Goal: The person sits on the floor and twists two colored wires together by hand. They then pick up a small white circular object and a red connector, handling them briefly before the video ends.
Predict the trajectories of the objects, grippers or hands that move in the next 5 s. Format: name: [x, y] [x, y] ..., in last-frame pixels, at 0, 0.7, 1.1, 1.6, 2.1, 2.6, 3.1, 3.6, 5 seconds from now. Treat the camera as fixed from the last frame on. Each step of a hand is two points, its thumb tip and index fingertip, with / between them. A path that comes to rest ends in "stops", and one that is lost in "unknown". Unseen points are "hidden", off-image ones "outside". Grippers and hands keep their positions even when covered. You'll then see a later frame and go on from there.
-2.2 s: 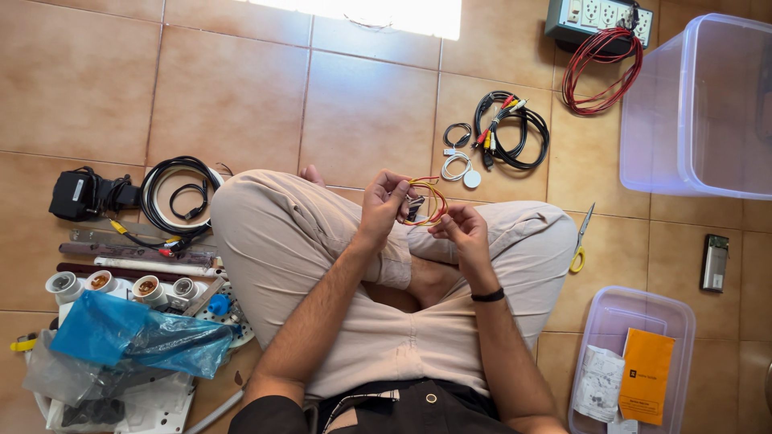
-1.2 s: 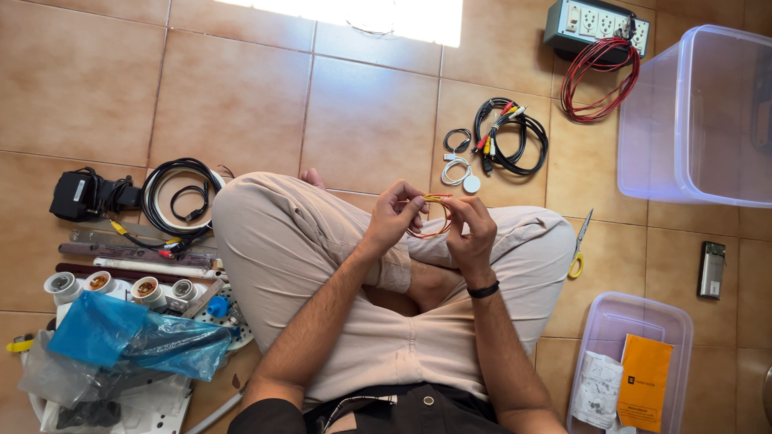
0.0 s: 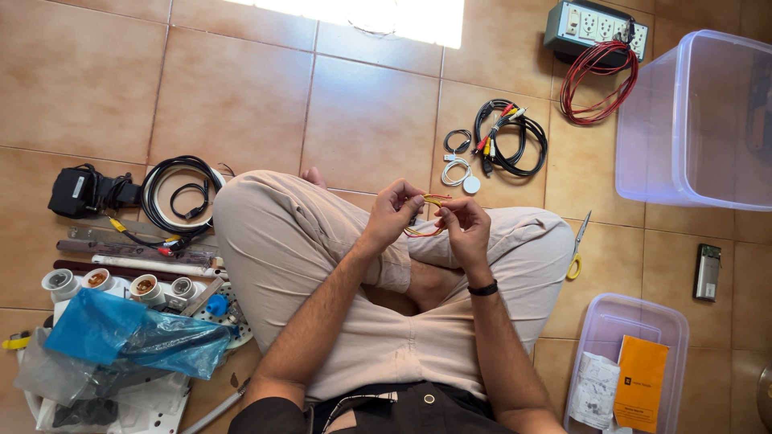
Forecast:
left hand: [421, 197]/[420, 197] [424, 199]/[425, 204] [422, 199]/[431, 197] [424, 201]/[430, 201] [423, 201]/[428, 200] [424, 201]/[428, 200] [426, 203]/[430, 202] [427, 203]/[432, 201] [431, 206]/[437, 211]

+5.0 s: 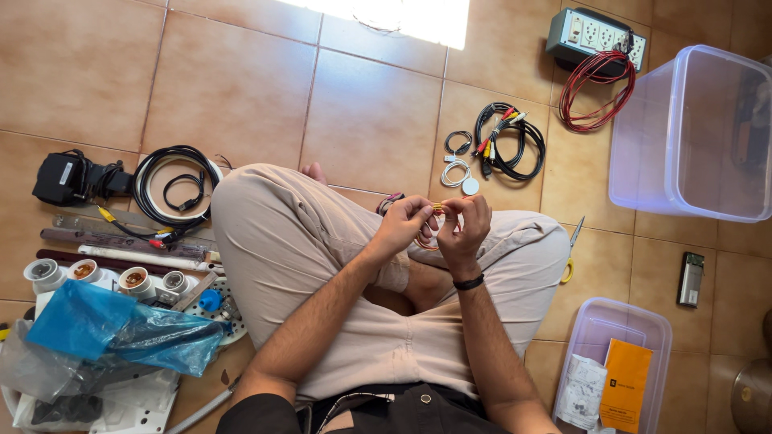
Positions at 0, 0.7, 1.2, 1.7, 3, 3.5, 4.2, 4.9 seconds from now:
left hand: [430, 207]/[435, 212] [427, 202]/[433, 206] [426, 202]/[431, 207] [427, 201]/[432, 205] [419, 193]/[426, 199] [419, 193]/[423, 199] [415, 192]/[419, 190] [426, 198]/[438, 194]

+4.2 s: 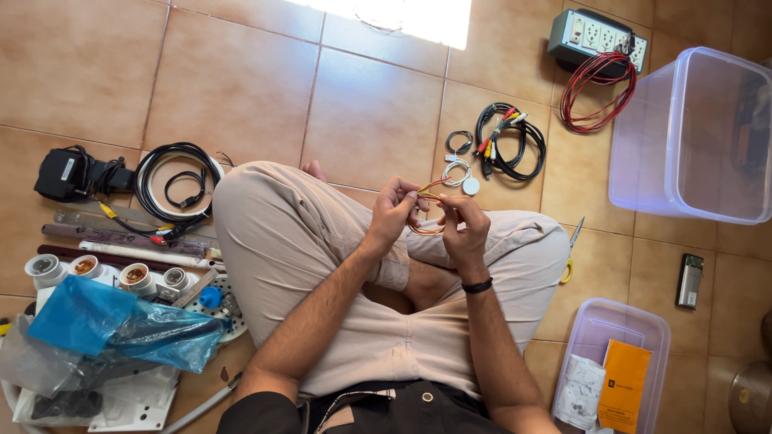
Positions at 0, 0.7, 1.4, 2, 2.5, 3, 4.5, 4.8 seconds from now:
left hand: [413, 191]/[418, 190] [424, 197]/[436, 193] [426, 201]/[433, 199] [411, 193]/[424, 201] [418, 192]/[417, 215] [424, 193]/[419, 207] stops
right hand: [445, 204]/[441, 196] [442, 198]/[444, 198] [438, 205]/[443, 190] [446, 200]/[446, 201] [437, 203]/[437, 201] [435, 199]/[436, 196] [426, 202]/[430, 197] [429, 203]/[432, 204]

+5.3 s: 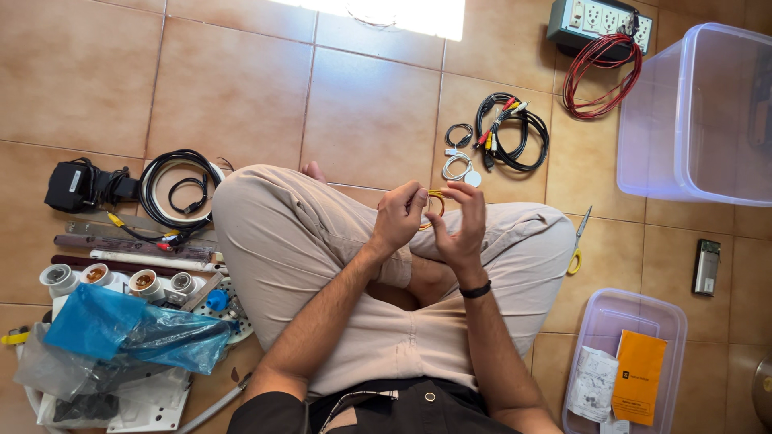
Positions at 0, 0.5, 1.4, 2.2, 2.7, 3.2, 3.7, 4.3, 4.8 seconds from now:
red and yellow wire coil: [428, 209] [429, 217] [431, 222] [425, 226] [422, 233] [422, 233] [426, 226] stops
left hand: [424, 188]/[420, 197] [428, 197]/[423, 206] [430, 199]/[424, 206] [426, 197]/[427, 208] [426, 203]/[427, 214] [428, 206]/[430, 213] [432, 198]/[427, 205] [432, 202]/[434, 210] [433, 198]/[436, 212]
right hand: [426, 212]/[445, 192] [439, 200]/[437, 197] [430, 214]/[433, 197] [438, 209]/[433, 206] [437, 218]/[429, 211] [435, 221]/[430, 215] [436, 208]/[440, 204] [440, 209]/[441, 207] [437, 208]/[434, 208]

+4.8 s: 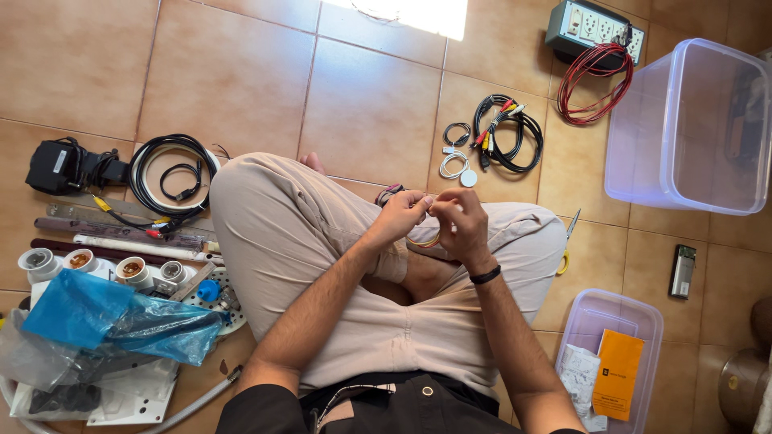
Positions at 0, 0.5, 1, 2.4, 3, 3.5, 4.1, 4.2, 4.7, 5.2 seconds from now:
red and yellow wire coil: [423, 227] [426, 226] [428, 228] [435, 212] [448, 200] [432, 228] [432, 225] [436, 221] [446, 204] [427, 235]
left hand: [430, 197]/[432, 211] [433, 200]/[429, 206] [432, 204]/[427, 212] [436, 204]/[438, 209] [435, 217]/[451, 210] [450, 221]/[448, 210] [432, 204]/[445, 211] [435, 212]/[441, 209] [429, 218]/[442, 216] [422, 206]/[436, 215]
right hand: [437, 207]/[434, 207] [435, 219]/[439, 186] [438, 211]/[436, 206] [445, 207]/[448, 207] [453, 205]/[446, 207] [460, 211]/[459, 208] [451, 212]/[451, 209] [447, 212]/[448, 210] [445, 210]/[441, 209] [452, 215]/[454, 215]

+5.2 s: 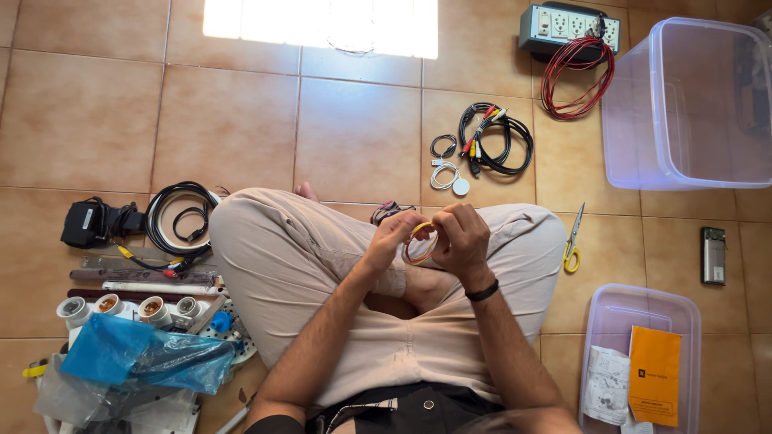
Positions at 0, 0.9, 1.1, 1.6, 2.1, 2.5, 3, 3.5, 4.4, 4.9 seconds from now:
red and yellow wire coil: [420, 244] [408, 201] [418, 203] [418, 201] [418, 199] [406, 192] [346, 202] [155, 214] [193, 222] [193, 222]
left hand: [414, 217]/[429, 224] [422, 222]/[417, 214] [423, 221]/[421, 216] [429, 224]/[426, 216] [428, 222]/[421, 214] [413, 215]/[406, 211] [347, 239]/[338, 233] [171, 223]/[164, 222] [412, 210]/[410, 192] [424, 226]/[412, 205]
right hand: [439, 221]/[439, 221] [433, 225]/[438, 203] [435, 220]/[438, 212] [440, 210]/[437, 221] [433, 217]/[433, 220] [416, 216]/[420, 205] [362, 218]/[363, 217] [349, 244]/[347, 234] [482, 193]/[485, 187] [454, 184]/[464, 178]

